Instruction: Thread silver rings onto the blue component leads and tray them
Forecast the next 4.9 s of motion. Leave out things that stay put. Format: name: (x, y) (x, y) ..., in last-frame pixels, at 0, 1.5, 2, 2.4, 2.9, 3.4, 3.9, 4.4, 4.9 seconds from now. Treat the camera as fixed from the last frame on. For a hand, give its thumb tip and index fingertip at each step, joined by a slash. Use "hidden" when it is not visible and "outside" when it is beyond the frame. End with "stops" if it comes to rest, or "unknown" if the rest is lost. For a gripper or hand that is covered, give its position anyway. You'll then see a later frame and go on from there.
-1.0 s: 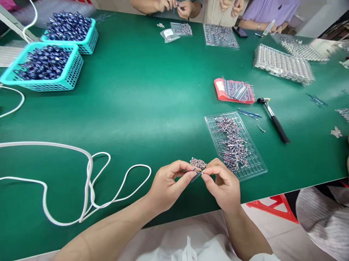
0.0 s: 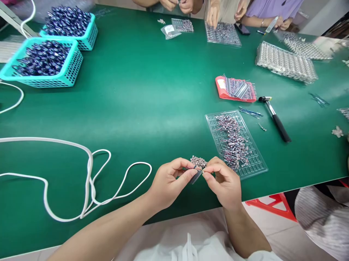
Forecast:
bunch of blue leaded components: (195, 177) (192, 184) (193, 187) (193, 185) (194, 190) (194, 191) (192, 190) (197, 182) (199, 187)
left hand: (196, 171)/(194, 172) (201, 173)/(193, 173) (201, 178)/(194, 178) (197, 176)/(194, 179) (198, 179)/(194, 183) (198, 181)/(195, 186) (198, 179)/(194, 184) (199, 177)/(197, 178) (200, 181)/(199, 186)
right hand: (204, 173)/(205, 175) (204, 173)/(204, 176) (203, 178)/(202, 177) (203, 177)/(202, 177) (203, 184)/(203, 179) (202, 186)/(203, 181) (201, 183)/(202, 180) (207, 176)/(206, 175) (225, 174)/(221, 175)

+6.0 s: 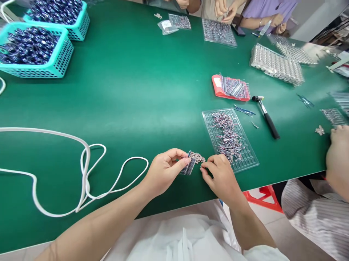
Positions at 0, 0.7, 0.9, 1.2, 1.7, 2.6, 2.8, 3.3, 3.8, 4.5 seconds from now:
bunch of blue leaded components: (188, 166) (197, 174) (196, 174) (197, 175) (199, 180) (198, 182) (201, 183) (202, 184) (199, 179) (200, 179)
left hand: (190, 159)/(188, 161) (195, 172)/(195, 175) (194, 175)/(197, 177) (195, 175)/(197, 178) (196, 177)/(195, 179) (197, 182)/(200, 186) (197, 182)/(202, 187) (197, 183)/(203, 188) (196, 179)/(198, 182) (196, 175)/(196, 179)

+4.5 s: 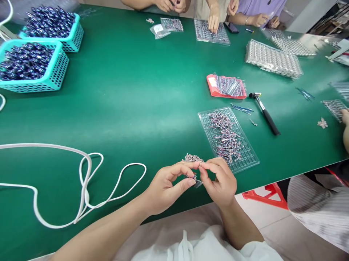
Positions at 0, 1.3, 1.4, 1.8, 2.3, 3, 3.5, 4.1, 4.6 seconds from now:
bunch of blue leaded components: (197, 183) (191, 176) (192, 176) (192, 174) (191, 176) (191, 179) (189, 188) stops
small silver ring: (200, 165) (199, 170) (199, 170) (198, 170) (196, 174) (198, 177) hidden hidden hidden
left hand: (193, 179)/(193, 183) (193, 173)/(189, 173) (192, 172)/(189, 173) (191, 173)/(190, 174) (190, 173)/(191, 177) (190, 175)/(191, 179) (191, 179)/(191, 185) stops
right hand: (203, 168)/(200, 166) (202, 171)/(202, 172) (201, 171)/(201, 173) (200, 172)/(201, 172) (199, 175)/(200, 177) (199, 178)/(201, 178) (198, 185)/(197, 180) stops

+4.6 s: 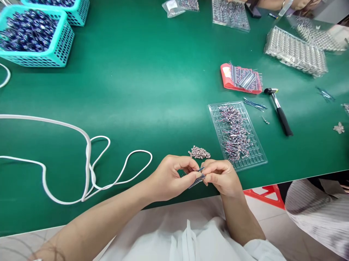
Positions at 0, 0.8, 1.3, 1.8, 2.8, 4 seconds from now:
bunch of blue leaded components: (196, 181) (202, 171) (203, 180) (192, 160) (189, 155) (189, 155)
blue leaded component: hidden (205, 165) (208, 175) (246, 156) hidden hidden
left hand: (199, 173)/(198, 180) (201, 168)/(200, 170) (202, 174)/(201, 182) (195, 153)/(191, 156) (193, 149)/(188, 151) (192, 149)/(189, 151)
right hand: (203, 180)/(205, 174) (210, 168)/(208, 167) (217, 175)/(214, 175) (240, 150)/(238, 146) (202, 160)/(196, 159) (204, 164)/(199, 161)

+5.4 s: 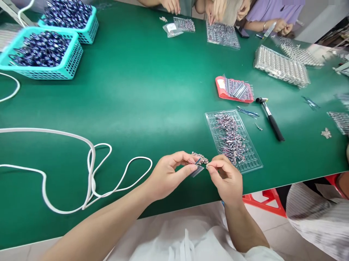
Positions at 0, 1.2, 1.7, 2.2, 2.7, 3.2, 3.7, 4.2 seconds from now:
bunch of blue leaded components: (197, 170) (202, 179) (203, 178) (203, 178) (199, 171) (200, 170) (198, 174) (197, 175)
left hand: (196, 165)/(194, 168) (202, 174)/(198, 174) (202, 173)/(199, 176) (203, 173)/(199, 175) (200, 167)/(196, 168) (200, 168)/(198, 168) (201, 170)/(197, 168) (202, 172)/(197, 169)
right hand: (210, 166)/(208, 169) (211, 167)/(209, 164) (211, 166)/(209, 162) (211, 166)/(209, 163) (207, 169)/(207, 168) stops

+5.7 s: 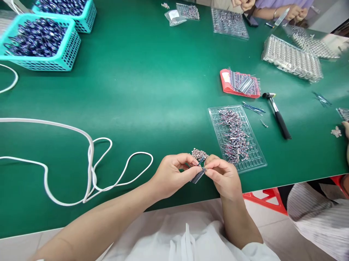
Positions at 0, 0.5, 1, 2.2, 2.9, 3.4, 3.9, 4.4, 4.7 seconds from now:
bunch of blue leaded components: (197, 176) (196, 182) (197, 183) (197, 179) (203, 175) (205, 185) (191, 158) stops
blue leaded component: hidden hidden hidden hidden (206, 168) (208, 180) (248, 156) hidden hidden
left hand: (201, 170)/(196, 171) (201, 175)/(198, 178) (200, 177)/(197, 182) (200, 171)/(197, 176) (201, 171)/(201, 177) (202, 179)/(203, 187) (194, 154)/(190, 156) (192, 150)/(188, 151) (191, 150)/(189, 152)
right hand: (205, 171)/(205, 170) (205, 180)/(206, 173) (205, 183)/(206, 175) (205, 175)/(204, 171) (210, 174)/(208, 172) (211, 181)/(208, 180) (241, 150)/(239, 147) (204, 165)/(200, 163) (201, 162)/(196, 160)

